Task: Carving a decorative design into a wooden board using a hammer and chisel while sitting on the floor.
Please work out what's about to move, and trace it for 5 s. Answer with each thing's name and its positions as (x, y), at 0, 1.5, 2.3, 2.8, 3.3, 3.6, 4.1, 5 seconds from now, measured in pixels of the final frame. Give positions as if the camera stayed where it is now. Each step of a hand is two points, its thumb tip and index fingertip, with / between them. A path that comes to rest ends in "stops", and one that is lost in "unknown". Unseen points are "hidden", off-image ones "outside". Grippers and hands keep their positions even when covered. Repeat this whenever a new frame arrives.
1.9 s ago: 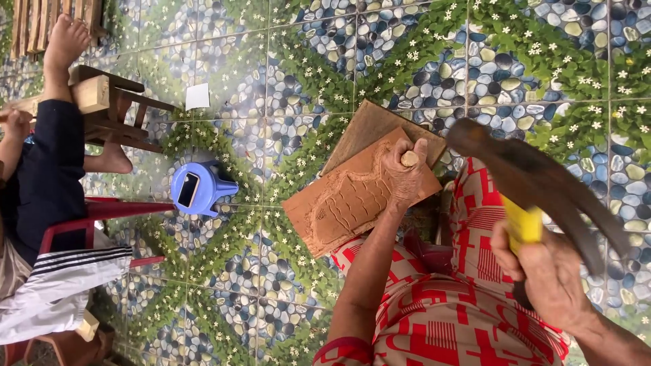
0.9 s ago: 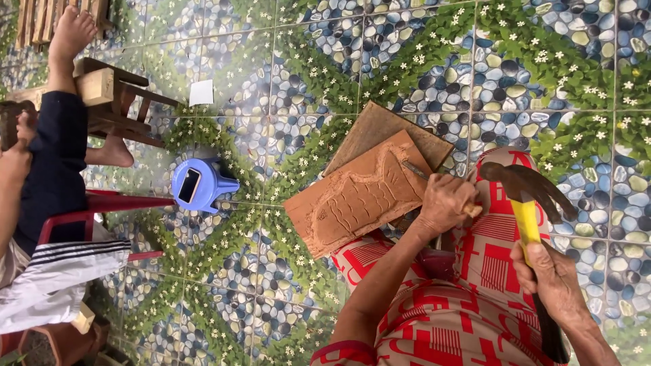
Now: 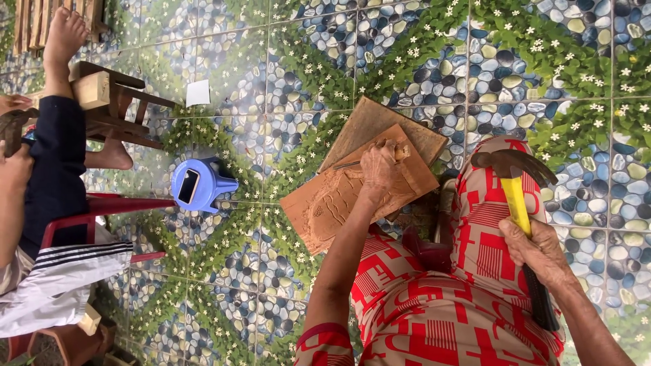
claw hammer with yellow and black handle: (520, 219) (516, 219) (504, 211) (471, 206) (467, 207) (496, 221) (494, 226) (517, 222)
wooden-handled chisel: (373, 160) (381, 137) (407, 151) (409, 155) (403, 157) (405, 156) (402, 155) (423, 168)
left hand: (395, 162)/(391, 142) (399, 122)/(384, 132) (429, 139)/(420, 151) (433, 143)/(424, 155) (427, 146)/(418, 154) (425, 143)/(410, 158) (422, 139)/(408, 157) (453, 157)/(435, 173)
right hand: (504, 227)/(513, 244) (501, 227)/(508, 244) (511, 224)/(489, 235) (479, 229)/(464, 236) (477, 226)/(462, 237) (503, 233)/(480, 240) (500, 249)/(490, 259) (519, 233)/(497, 245)

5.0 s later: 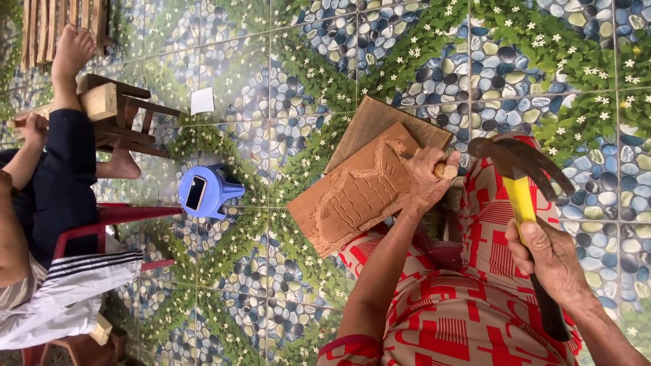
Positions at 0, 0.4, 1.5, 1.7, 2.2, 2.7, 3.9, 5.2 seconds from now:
claw hammer with yellow and black handle: (525, 216) (539, 222) (513, 184) (483, 191) (459, 184) (463, 174) (518, 201) (483, 190)
wooden-handled chisel: (428, 166) (430, 165) (405, 143) (406, 143) (400, 143) (407, 138) (431, 166) (413, 147)
left hand: (458, 153)/(441, 170) (458, 154)/(444, 170) (424, 126)/(405, 150) (423, 129)/(411, 143) (417, 129)/(408, 146) (421, 133)/(415, 142) (461, 155)/(447, 168) (436, 133)/(428, 143)
right hand: (527, 226)/(505, 240) (544, 246)/(518, 255) (516, 213)/(495, 232) (482, 227)/(483, 231) (467, 195)/(466, 216) (468, 192)/(455, 200) (519, 210)/(498, 226) (489, 206)/(476, 212)

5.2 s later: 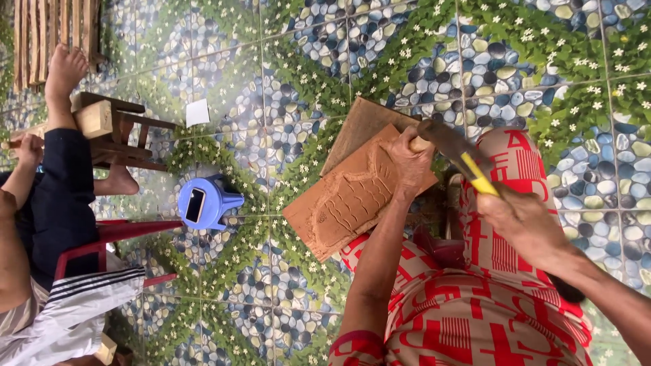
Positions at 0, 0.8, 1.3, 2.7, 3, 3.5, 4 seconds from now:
claw hammer with yellow and black handle: (482, 188) (549, 202) (516, 208) (517, 189) (520, 187) (513, 190) (482, 200)
wooden-handled chisel: (410, 148) (433, 178) (322, 167) (365, 154) (374, 154) (388, 158) (409, 165)
left hand: (432, 134)/(424, 144) (463, 179)/(454, 184) (337, 165)/(329, 155) (372, 136)/(370, 147) (389, 135)/(381, 153) (409, 143)/(402, 161) (426, 157)/(418, 165)
right hand: (489, 204)/(476, 210) (545, 216)/(538, 232) (503, 223)/(498, 222) (502, 193)/(504, 197) (505, 193)/(507, 198) (501, 197)/(502, 201) (497, 223)/(484, 226)

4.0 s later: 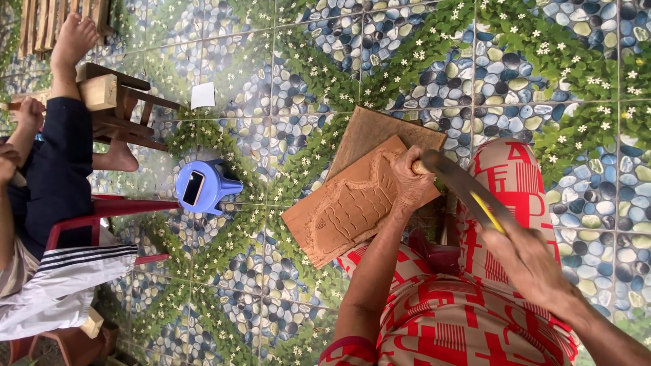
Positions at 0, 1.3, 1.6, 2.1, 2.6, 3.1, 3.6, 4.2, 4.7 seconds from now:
claw hammer with yellow and black handle: (482, 208) (489, 224) (466, 204) (453, 198) (454, 197) (455, 205) (461, 193) (481, 204) (474, 206)
wooden-handled chisel: (412, 168) (404, 158) (397, 156) (388, 156) (391, 154) (389, 156) (388, 156) (391, 158) (404, 159)
left hand: (430, 161)/(421, 168) (419, 139)/(403, 164) (414, 141)/(407, 156) (412, 157)/(407, 144) (407, 146)/(396, 159) (409, 145)/(401, 155) (406, 146)/(395, 158) (415, 145)/(395, 164) (423, 150)/(413, 160)
right hand: (495, 233)/(481, 234) (495, 239)/(470, 211) (479, 232)/(464, 238) (457, 210)/(454, 229) (469, 214)/(473, 222) (463, 224)/(453, 236) (465, 208)/(453, 216) (485, 222)/(470, 231) (485, 232)/(471, 240)

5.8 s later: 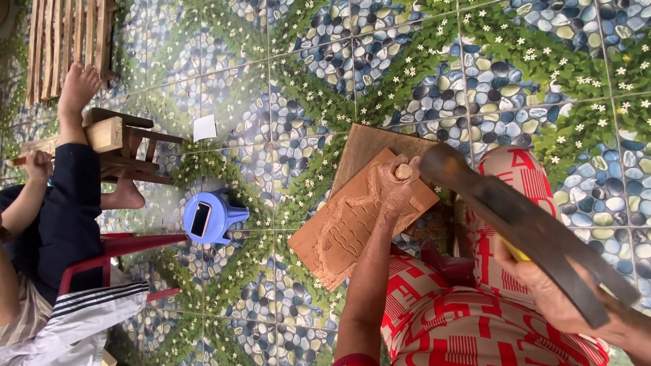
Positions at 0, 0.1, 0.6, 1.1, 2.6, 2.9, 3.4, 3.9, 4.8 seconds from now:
claw hammer with yellow and black handle: (519, 239) (464, 211) (463, 217) (471, 207) (499, 209) (550, 227) (560, 222) (548, 222) (542, 220)
wooden-handled chisel: (401, 173) (399, 172) (396, 171) (403, 169) (415, 171) (417, 175) (432, 181) (389, 167) (427, 195)
left hand: (420, 161)/(400, 177) (414, 161)/(406, 176) (418, 163)/(408, 173) (416, 169)/(416, 161) (427, 162)/(423, 172) (431, 161)/(416, 179) (459, 174)/(449, 182) (408, 158)/(409, 167) (459, 192)/(446, 202)
right hand: (506, 257)/(480, 230) (475, 232)/(468, 235) (476, 233)/(465, 249) (479, 228)/(477, 248) (507, 228)/(497, 244) (535, 246)/(527, 265) (560, 238)/(543, 254) (534, 243)/(531, 243) (528, 236)/(535, 252)

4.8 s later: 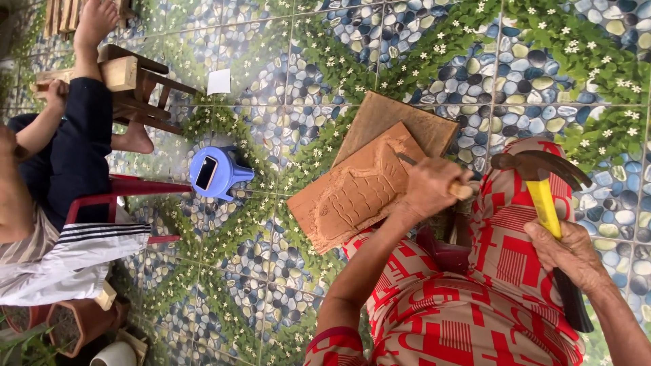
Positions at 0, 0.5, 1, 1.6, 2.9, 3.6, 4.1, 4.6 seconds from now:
claw hammer with yellow and black handle: (546, 217) (549, 218) (541, 221) (503, 216) (522, 204) (568, 205) (593, 205) (625, 230)
wooden-handled chisel: (434, 175) (443, 174) (436, 170) (431, 158) (429, 154) stops
left hand: (468, 175)/(452, 184) (472, 168)/(458, 179) (466, 162)/(454, 169) (456, 144)/(444, 158) (448, 144)/(433, 158) (450, 142)/(427, 161) stops
right hand: (528, 230)/(532, 248) (530, 232)/(533, 244) (523, 234)/(531, 253) (520, 233)/(507, 230) (517, 224)/(502, 241) (556, 225)/(530, 241) (565, 228)/(538, 241) (588, 243)/(566, 260)

